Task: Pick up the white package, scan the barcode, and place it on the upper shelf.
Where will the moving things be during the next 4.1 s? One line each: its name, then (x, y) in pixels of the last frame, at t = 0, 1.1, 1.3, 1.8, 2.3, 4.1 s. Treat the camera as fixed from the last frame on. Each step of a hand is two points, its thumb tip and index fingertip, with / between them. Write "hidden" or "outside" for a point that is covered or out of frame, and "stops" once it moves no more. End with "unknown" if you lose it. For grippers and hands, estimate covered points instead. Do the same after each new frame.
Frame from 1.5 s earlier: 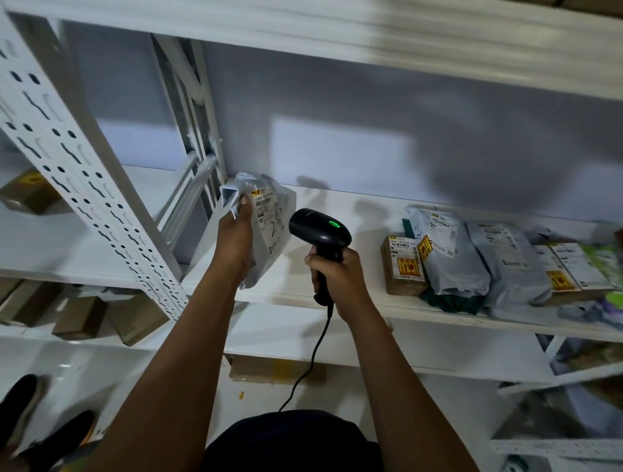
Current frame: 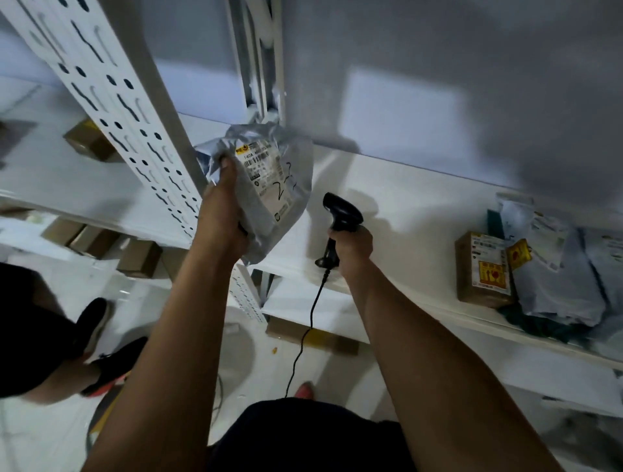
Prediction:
white plastic package marked 2-3: (265, 187) (513, 214) (587, 268) outside outside outside
left hand: (234, 161)/(253, 171) (454, 183)/(460, 210) (529, 240)/(524, 249) outside outside unknown
right hand: (330, 229)/(336, 232) (576, 253)/(578, 231) outside outside outside outside

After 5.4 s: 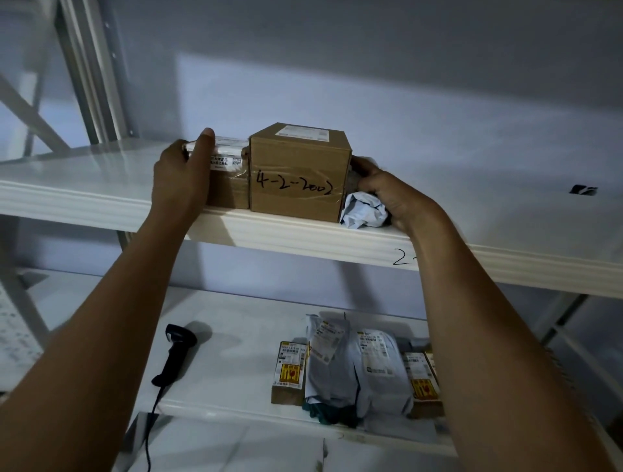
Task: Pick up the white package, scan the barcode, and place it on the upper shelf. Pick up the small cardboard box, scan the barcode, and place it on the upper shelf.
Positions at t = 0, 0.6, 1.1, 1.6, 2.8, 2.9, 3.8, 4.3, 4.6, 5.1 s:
black corded barcode scanner: (176, 352) (176, 352) (176, 352) (176, 352) (176, 352) (176, 352) (175, 348) (161, 342) (168, 331) (177, 322)
small cardboard box with yellow fragile sticker: (290, 372) (290, 372) (290, 372) (290, 372) (289, 361) (288, 364) (147, 311) (129, 321) (135, 303) (153, 302)
left hand: (203, 128)/(209, 160) (190, 125)/(192, 144) (182, 139)/(178, 142) (246, 282)/(209, 256) (296, 379)/(280, 380) (293, 380)/(278, 382) (144, 330)/(125, 316) (126, 345)/(113, 339) (135, 325)/(122, 315) (152, 328)/(138, 313)
right hand: (354, 197)/(337, 171) (357, 170)/(356, 152) (409, 172)/(397, 174) (353, 255)/(388, 234) (285, 387)/(296, 380) (285, 390)/(295, 383) (173, 345)/(190, 356) (149, 348)/(158, 349) (166, 324)/(163, 330) (168, 325)/(169, 330)

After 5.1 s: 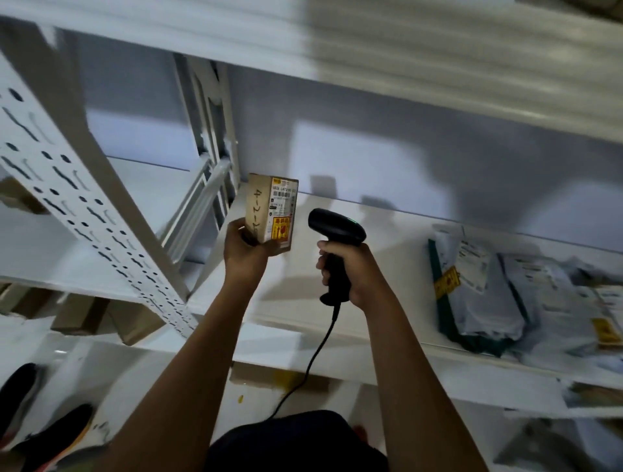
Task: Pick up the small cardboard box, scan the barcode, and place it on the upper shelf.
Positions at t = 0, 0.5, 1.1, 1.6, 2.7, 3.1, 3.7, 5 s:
black corded barcode scanner: (336, 248) (315, 247) (287, 262) (286, 278) (303, 286) (315, 281) (294, 260) (301, 270)
small cardboard box with yellow fragile sticker: (273, 211) (241, 215) (219, 229) (211, 245) (254, 251) (229, 251) (248, 237) outside
left hand: (283, 247)/(256, 225) (264, 248)/(238, 227) (238, 261)/(214, 240) (232, 275)/(215, 255) (264, 287)/(246, 263) (247, 284)/(226, 267) (255, 264)/(240, 253) outside
right hand: (318, 249)/(321, 256) (299, 247)/(300, 250) (272, 262)/(272, 259) (272, 278)/(269, 278) (289, 287)/(287, 285) (304, 281)/(305, 280) (294, 253)/(295, 266) outside

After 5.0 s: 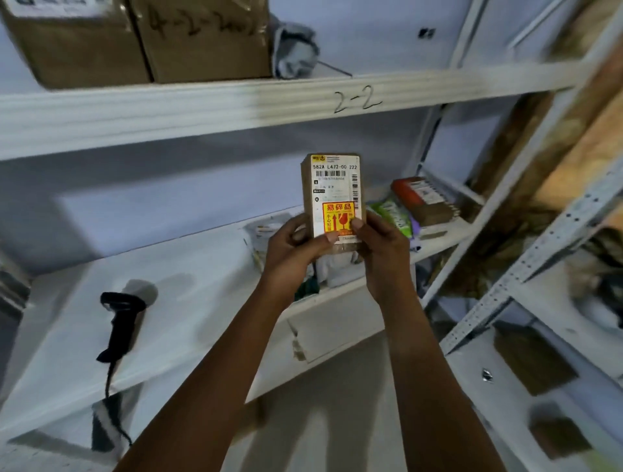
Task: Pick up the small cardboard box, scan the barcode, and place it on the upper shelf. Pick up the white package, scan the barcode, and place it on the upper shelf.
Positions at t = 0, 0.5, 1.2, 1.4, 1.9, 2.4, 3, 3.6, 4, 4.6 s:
small cardboard box with yellow fragile sticker: (334, 201) (399, 108) outside (315, 36) (307, 42) (306, 46) (314, 14) (320, 41) (320, 41) hidden
flat white mailer with slanted label: (265, 236) (265, 236) (265, 236) (265, 236) (265, 236) (265, 236) (265, 236) (265, 236) (265, 236) (276, 243)
left hand: (334, 237)/(323, 214) (406, 161)/(392, 133) outside outside outside outside (330, 21)/(318, 26) (382, 59)/(366, 90) (320, 194)/(322, 216) (281, 263)/(267, 272)
right hand: (352, 223)/(348, 211) (432, 141)/(430, 128) outside outside/(338, 25) outside/(328, 10) outside/(326, 31) (327, 4)/(321, 36) (381, 37)/(368, 41) (334, 190)/(331, 200) (300, 268)/(298, 261)

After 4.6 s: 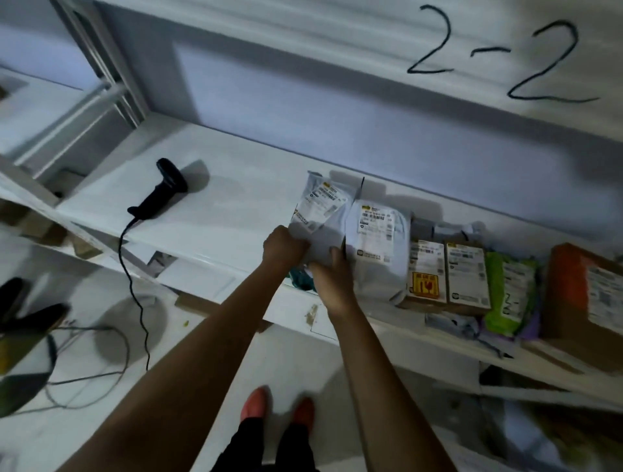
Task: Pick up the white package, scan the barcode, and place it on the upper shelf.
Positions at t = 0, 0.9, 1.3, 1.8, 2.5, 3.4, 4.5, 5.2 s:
black corded barcode scanner: (163, 190) (163, 190) (163, 189) (164, 188) (148, 171) (127, 181) (109, 181) (110, 180)
flat white mailer with slanted label: (319, 216) (200, 174) (121, 137) (63, 129) (77, 141) (85, 147) (75, 148) (75, 149)
left hand: (306, 241)/(291, 239) (188, 229)/(199, 209) (103, 192)/(124, 175) (68, 184)/(77, 171) (82, 190)/(63, 184) (88, 195)/(76, 195) (88, 200)/(76, 191) (85, 200)/(77, 190)
right hand: (314, 264)/(320, 255) (217, 219)/(224, 209) (144, 190)/(157, 179) (138, 197)/(166, 214) (119, 193)/(130, 176) (105, 185)/(99, 179) (79, 183)/(76, 179) (80, 182)/(73, 177)

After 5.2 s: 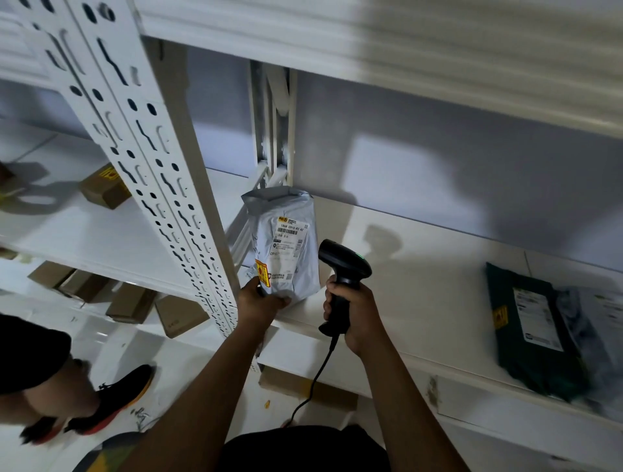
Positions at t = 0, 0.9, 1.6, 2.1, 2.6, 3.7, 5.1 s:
flat white mailer with slanted label: (283, 245) (283, 239) (305, 238) (470, 255) outside outside hidden
left hand: (290, 300)/(275, 287) (289, 295)/(273, 288) (300, 287)/(297, 269) (433, 316)/(436, 289) outside outside unknown
right hand: (326, 290)/(326, 287) (331, 292)/(332, 289) (351, 282)/(342, 289) (479, 312)/(475, 296) outside outside unknown

